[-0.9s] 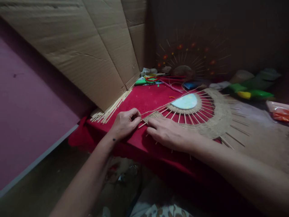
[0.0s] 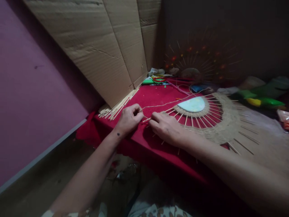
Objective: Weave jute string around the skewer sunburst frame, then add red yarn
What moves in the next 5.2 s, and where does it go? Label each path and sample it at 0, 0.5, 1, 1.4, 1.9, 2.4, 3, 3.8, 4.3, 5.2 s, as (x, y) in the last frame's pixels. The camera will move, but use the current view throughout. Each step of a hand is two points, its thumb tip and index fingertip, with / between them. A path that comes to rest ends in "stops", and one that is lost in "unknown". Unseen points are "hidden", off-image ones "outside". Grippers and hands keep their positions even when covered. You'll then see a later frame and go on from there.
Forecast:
woven skewer sunburst frame: (198, 119) (198, 119) (198, 119) (198, 118) (199, 119) (199, 119) (200, 119) (203, 119) (205, 119) (206, 119)
jute string: (156, 106) (151, 116) (151, 109) (149, 118) (149, 120) (149, 121) (153, 118) (170, 118) (176, 118) (193, 116)
left hand: (141, 114)/(141, 117) (137, 122)/(137, 125) (143, 111)/(144, 113) (146, 121)/(147, 123) (144, 127)/(146, 129) (145, 127)/(147, 130) (147, 126)/(146, 128) (150, 120)/(149, 121) (151, 117)/(150, 119) (162, 130)/(161, 126)
right hand: (151, 125)/(152, 126) (151, 125)/(152, 127) (151, 124)/(152, 127) (151, 124)/(150, 124) (151, 123)/(151, 125) (152, 122)/(152, 124) (155, 122)/(155, 124) (171, 130)/(171, 133) (176, 131)/(175, 135) (176, 134)/(175, 137)

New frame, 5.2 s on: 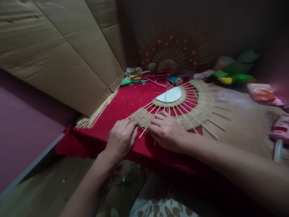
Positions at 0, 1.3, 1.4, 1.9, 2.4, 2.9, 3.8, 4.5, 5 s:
jute string: (163, 108) (163, 118) (163, 118) (168, 119) (172, 122) (173, 121) (170, 134) (171, 134) (171, 140)
left hand: (137, 128)/(138, 124) (136, 129)/(139, 125) (136, 129)/(139, 126) (136, 127)/(138, 124) (137, 127)/(138, 123) (163, 140)/(165, 138) (156, 144)/(156, 144) (152, 141)/(160, 145) (152, 139)/(158, 141)
right hand: (150, 130)/(151, 133) (161, 129)/(159, 131) (161, 128)/(159, 131) (166, 131)/(166, 134) (172, 133)/(174, 137) (174, 134)/(175, 138) (174, 139)/(174, 142) (176, 139)/(174, 142) (178, 145)/(177, 150)

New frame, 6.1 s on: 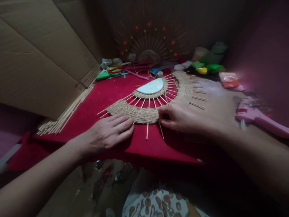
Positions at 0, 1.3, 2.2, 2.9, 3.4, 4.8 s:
jute string: (161, 113) (174, 116) (178, 108) (173, 98) (174, 98) (185, 106)
left hand: (125, 133)/(134, 130) (157, 123)/(161, 121) (154, 122)/(158, 120) (154, 119)/(153, 122) (168, 119)/(166, 118) (162, 115)/(165, 112)
right hand: (163, 121)/(163, 124) (181, 121)/(179, 126) (188, 113)/(190, 117) (179, 104)/(176, 108) (178, 105)/(174, 107) (192, 115)/(198, 117)

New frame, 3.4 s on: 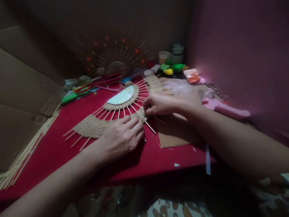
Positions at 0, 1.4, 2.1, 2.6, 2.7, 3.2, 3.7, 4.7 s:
woven skewer sunburst frame: (127, 109) (125, 110) (126, 107) (129, 106) (130, 106) (128, 104) (127, 103) (124, 104)
jute string: (144, 107) (156, 112) (155, 98) (154, 98) (154, 98) (154, 97) (166, 100) (157, 92)
left hand: (141, 132)/(141, 130) (133, 130)/(137, 125) (130, 128)/(131, 130) unknown
right hand: (150, 113)/(148, 116) (165, 120)/(170, 120) (163, 104)/(164, 106) (160, 105)/(160, 108) (160, 106)/(159, 108) (160, 105)/(158, 108) (174, 107)/(172, 111) (161, 97)/(159, 100)

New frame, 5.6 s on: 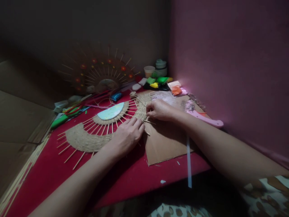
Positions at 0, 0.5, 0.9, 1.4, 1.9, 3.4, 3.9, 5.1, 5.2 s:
woven skewer sunburst frame: (114, 125) (115, 124) (114, 125) (113, 125) (104, 127) (101, 133) (101, 132) (101, 129) (101, 130)
jute string: (146, 108) (146, 108) (149, 107) (148, 107) (141, 115) (140, 117) (141, 116) (143, 118) (143, 118)
left hand: (141, 129)/(141, 129) (145, 125)/(147, 121) (147, 123)/(148, 121) (143, 124)/(143, 124) (129, 134)/(134, 133) (129, 122)/(131, 122) (132, 128)/(136, 130) (130, 129)/(133, 131) (130, 129)/(133, 131)
right hand: (150, 114)/(148, 117) (151, 115)/(148, 117) (153, 112)/(150, 114) (154, 114)/(151, 117) (144, 125)/(142, 128) (146, 127)/(143, 130) (145, 124)/(143, 126) (149, 129)/(149, 130) (149, 130)/(150, 131)

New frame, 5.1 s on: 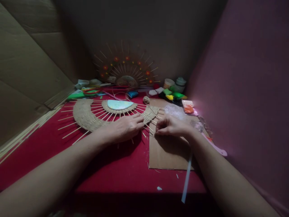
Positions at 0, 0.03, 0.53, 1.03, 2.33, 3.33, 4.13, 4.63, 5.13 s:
woven skewer sunburst frame: (116, 118) (116, 118) (116, 118) (114, 120) (115, 119) (113, 121) stops
jute string: (156, 122) (156, 122) (155, 118) (151, 120) (157, 117) (159, 113) (159, 114) (164, 115) (163, 115)
left hand: (141, 127)/(142, 130) (142, 127)/(142, 130) (141, 129)/(141, 132) (139, 133)/(137, 136) (151, 127)/(150, 127) (144, 131)/(143, 134) (153, 131)/(153, 130) (153, 129)/(150, 130) (152, 129)/(150, 130)
right hand: (158, 134)/(158, 135) (158, 135)/(158, 136) (159, 123)/(157, 125) (153, 126)/(152, 128) (161, 124)/(157, 125) (158, 120)/(158, 121) (159, 122)/(157, 122) (168, 121)/(165, 123) (166, 119)/(163, 120)

